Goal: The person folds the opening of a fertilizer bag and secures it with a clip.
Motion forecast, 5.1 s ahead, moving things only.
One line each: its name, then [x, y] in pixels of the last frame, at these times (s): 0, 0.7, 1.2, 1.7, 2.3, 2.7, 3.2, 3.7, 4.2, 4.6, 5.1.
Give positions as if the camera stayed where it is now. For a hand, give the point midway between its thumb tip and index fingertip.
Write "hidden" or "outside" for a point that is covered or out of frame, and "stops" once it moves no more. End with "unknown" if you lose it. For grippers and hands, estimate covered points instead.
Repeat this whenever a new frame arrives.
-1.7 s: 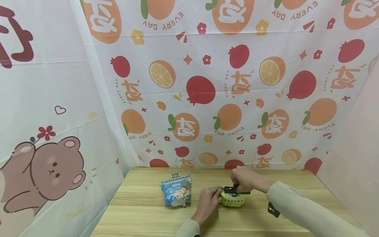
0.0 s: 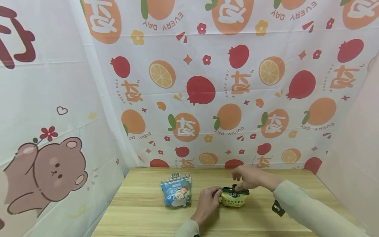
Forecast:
yellow fertilizer bag: [233, 199] [233, 198] [233, 197] [233, 196] [233, 194] [232, 194] [232, 193] [232, 191] stops
black bag clip: [236, 190] [236, 188] [235, 186] [235, 185] [235, 183] [235, 182] [234, 181] [234, 178] stops
right hand: [225, 188] [235, 179] [241, 191] [239, 204] [234, 201] [234, 197] [232, 196] [232, 193] [232, 189] [233, 187] [235, 185]

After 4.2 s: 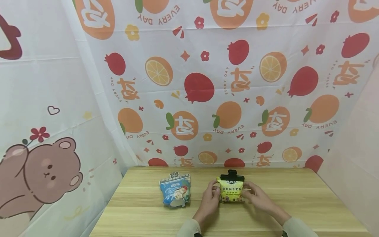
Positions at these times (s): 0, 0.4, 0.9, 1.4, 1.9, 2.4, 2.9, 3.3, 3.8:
yellow fertilizer bag: [231, 190] [232, 189] [234, 189] [237, 190] [242, 191] [246, 193] [251, 193] stops
black bag clip: [232, 176] [233, 175] [234, 175] [237, 176] [240, 177] [244, 179] [248, 179] stops
left hand: [209, 185] [210, 186] [214, 188] [219, 189] [226, 191] [230, 192] [233, 193] [234, 193] [215, 183]
right hand: [232, 189] [233, 186] [234, 185] [236, 186] [241, 185] [245, 184] [250, 185] [250, 185] [257, 173]

